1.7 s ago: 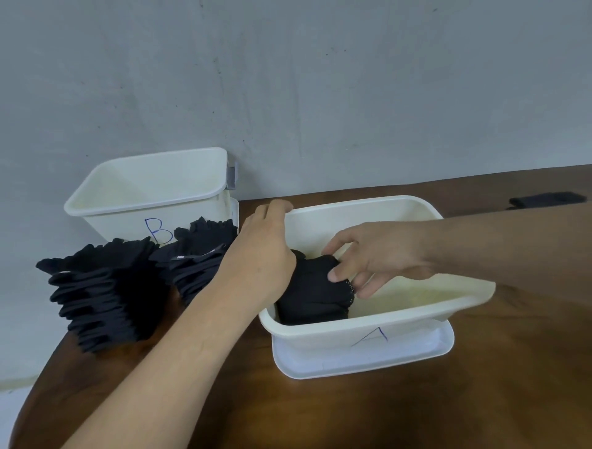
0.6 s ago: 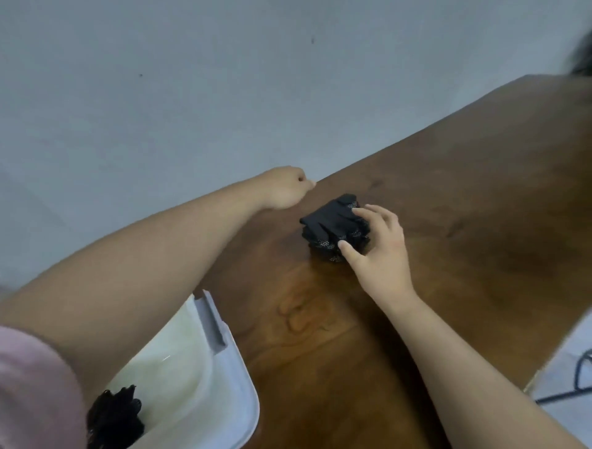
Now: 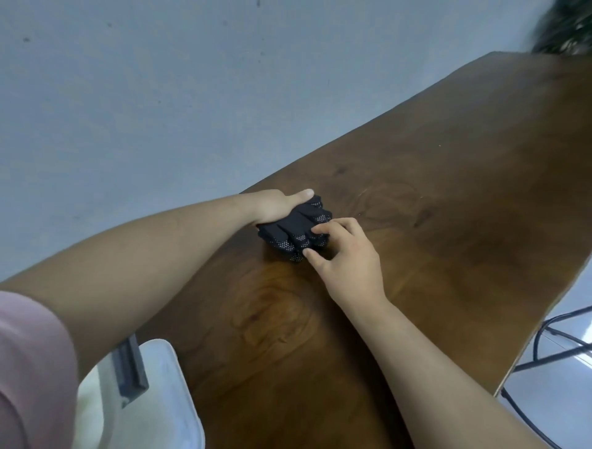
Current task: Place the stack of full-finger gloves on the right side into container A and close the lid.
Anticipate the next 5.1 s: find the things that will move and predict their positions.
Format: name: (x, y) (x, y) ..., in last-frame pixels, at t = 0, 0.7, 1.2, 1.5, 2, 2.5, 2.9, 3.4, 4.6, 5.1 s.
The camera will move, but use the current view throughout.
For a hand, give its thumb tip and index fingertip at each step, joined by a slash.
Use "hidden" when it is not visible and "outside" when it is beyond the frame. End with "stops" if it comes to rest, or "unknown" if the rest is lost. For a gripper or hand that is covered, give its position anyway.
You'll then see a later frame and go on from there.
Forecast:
white container labeled A: (97, 407) (97, 407) (97, 407) (97, 407) (97, 407) (97, 407) (97, 407) (97, 407) outside outside
stack of black full-finger gloves: (294, 229) (285, 209) (113, 185) outside outside outside (45, 448) (72, 440) (72, 440) (51, 380)
left hand: (318, 188)/(293, 222) (296, 167)/(278, 193) (85, 106)/(90, 149) outside unknown
right hand: (308, 250)/(315, 231) (328, 243)/(316, 226) (138, 137)/(169, 114) outside outside outside (9, 390)/(47, 409) outside (51, 363)/(73, 313) (117, 279)/(92, 263)

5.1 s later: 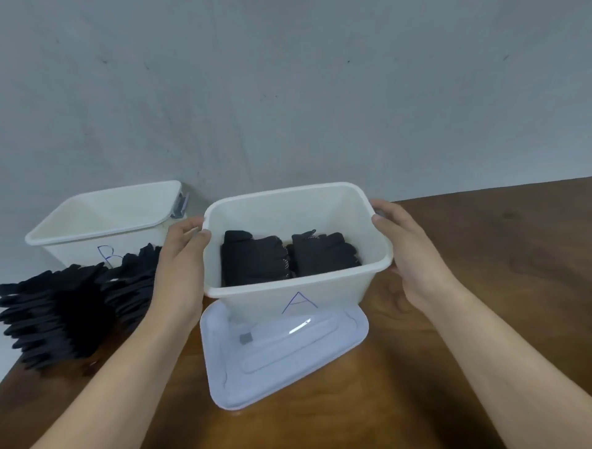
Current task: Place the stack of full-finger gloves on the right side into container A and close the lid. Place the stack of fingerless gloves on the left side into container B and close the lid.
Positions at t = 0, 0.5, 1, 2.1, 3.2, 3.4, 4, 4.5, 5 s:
white container labeled A: (296, 255) (324, 199) (322, 214) (322, 214) (322, 214) (322, 214) (326, 224) (342, 220) (419, 206)
white lid with gray handle: (282, 347) (282, 347) (282, 347) (324, 97) (321, 191) (324, 195) (326, 195) (354, 189) (421, 175)
stack of black full-finger gloves: (254, 259) (294, 206) (293, 206) (293, 206) hidden hidden hidden hidden hidden
stack of black full-finger gloves: (324, 255) (343, 204) (340, 205) (340, 205) hidden hidden hidden hidden hidden
left hand: (205, 231)/(207, 216) (263, 187)/(262, 179) (242, 220)/(245, 222) (333, 69)/(342, 55) (271, 188)/(274, 184) (267, 190)/(267, 183) (275, 195)/(271, 198) (299, 198)/(307, 187) (360, 178)/(368, 176)
right hand: (378, 216)/(368, 201) (382, 181)/(373, 170) (400, 209)/(399, 206) (424, 27)/(422, 57) (375, 181)/(367, 179) (381, 184)/(378, 177) (377, 189)/(380, 189) (343, 197)/(343, 188) (371, 195)/(390, 184)

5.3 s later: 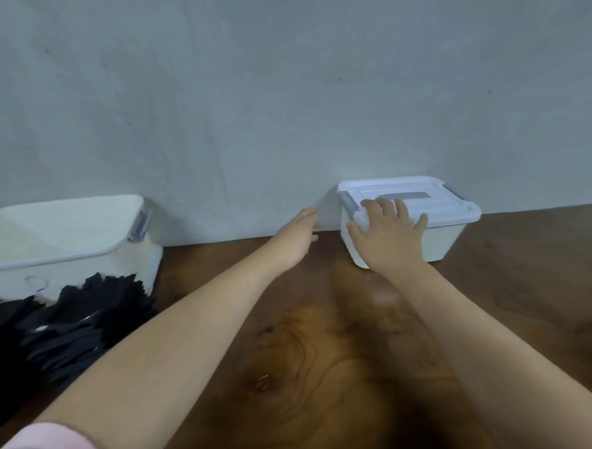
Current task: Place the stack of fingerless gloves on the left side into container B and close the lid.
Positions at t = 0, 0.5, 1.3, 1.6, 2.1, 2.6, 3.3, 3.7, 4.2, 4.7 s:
white container labeled B: (65, 250) (65, 250) (121, 247) (193, 242) (267, 251) (284, 324) (285, 354) (307, 364) stops
white lid with gray handle: (153, 264) (153, 264) (165, 292) (201, 289) (261, 298) (279, 388) (294, 428) outside stops
left hand: (314, 217)/(318, 208) (112, 203)/(129, 195) (31, 247)/(14, 235) (122, 239)/(104, 222) (204, 251)/(186, 229) (201, 347)/(173, 311) (180, 399)/(158, 378) (69, 302)/(81, 278) (142, 335)/(132, 292) (133, 332)/(121, 292)
right hand: (354, 222)/(366, 207) (156, 230)/(161, 223) (173, 228)/(170, 202) (249, 221)/(241, 200) (334, 234)/(314, 209) (387, 314)/(348, 267) (386, 337)/(353, 283) (260, 275)/(234, 261) (154, 276)/(163, 277) (123, 319)/(141, 309)

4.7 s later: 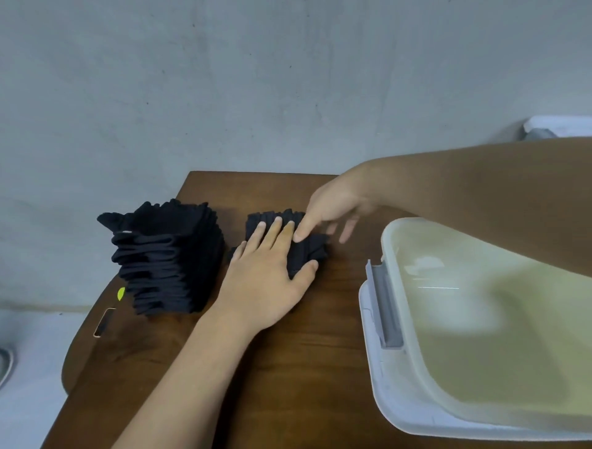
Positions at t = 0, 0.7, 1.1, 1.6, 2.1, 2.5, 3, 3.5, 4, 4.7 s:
stack of black fingerless gloves: (285, 248) (276, 247) (270, 211) (507, 114) (537, 280) (530, 320) (478, 327) (464, 330) (453, 326) (453, 326)
left hand: (314, 255)/(291, 213) (310, 260)/(268, 205) (310, 231)/(256, 178) (556, 197)/(511, 16) outside/(546, 198) outside/(570, 236) (529, 355)/(503, 253) (514, 357)/(499, 238) (505, 285)/(496, 209) (179, 162)/(191, 168)
right hand: (294, 240)/(300, 233) (289, 248)/(287, 247) (278, 206)/(266, 206) (485, 77)/(432, 105) (523, 243)/(471, 236) (504, 286)/(457, 289) (475, 295)/(458, 290) (457, 315)/(427, 308) (493, 238)/(467, 233) (230, 203)/(228, 214)

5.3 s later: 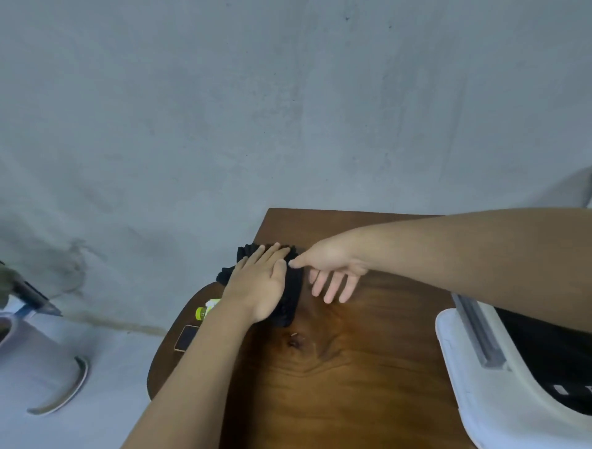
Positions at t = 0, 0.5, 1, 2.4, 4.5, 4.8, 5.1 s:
stack of black fingerless gloves: (553, 361) (553, 361) (553, 361) (553, 361) hidden (557, 366) (538, 362)
stack of black fingerless gloves: (268, 282) (262, 282) (252, 273) outside outside outside outside
left hand: (277, 255)/(286, 245) (272, 250)/(273, 235) (253, 262)/(244, 233) outside unknown
right hand: (287, 260)/(312, 281) (275, 271)/(284, 261) (250, 272)/(265, 254) outside outside/(575, 288) outside/(564, 325) outside/(578, 341)

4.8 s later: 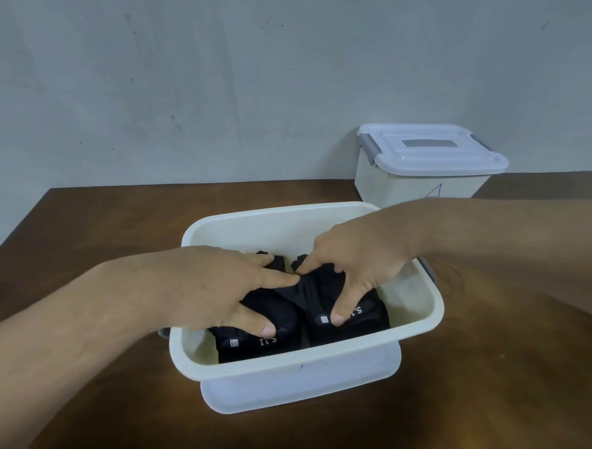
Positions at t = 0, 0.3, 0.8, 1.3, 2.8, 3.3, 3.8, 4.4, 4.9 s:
white container labeled B: (305, 301) (305, 301) (305, 301) (295, 292) (259, 195) (254, 205) stops
white lid with gray handle: (301, 380) (301, 380) (301, 380) (301, 380) (301, 380) (301, 380) (273, 210) (255, 126) (259, 171)
stack of black fingerless gloves: (259, 313) (256, 312) (251, 311) (250, 308) (223, 189) (220, 187) (220, 187) (220, 187) hidden
stack of black fingerless gloves: (340, 301) (341, 301) (340, 292) (341, 290) (286, 186) (284, 185) (284, 185) (284, 185) hidden
left hand: (283, 330)/(300, 287) (274, 328)/(291, 297) (273, 309)/(277, 276) (206, 261)/(219, 231) (168, 161)/(172, 161) (188, 284)/(195, 298) (74, 172)/(118, 187) (115, 98)/(147, 122) (148, 159)/(158, 160)
right hand: (321, 314)/(294, 271) (330, 322)/(307, 282) (341, 288)/(304, 240) (385, 222)/(372, 199) (336, 156)/(326, 162) (361, 281)/(358, 277) (409, 153)/(404, 121) (349, 117)/(339, 126) (329, 143)/(322, 136)

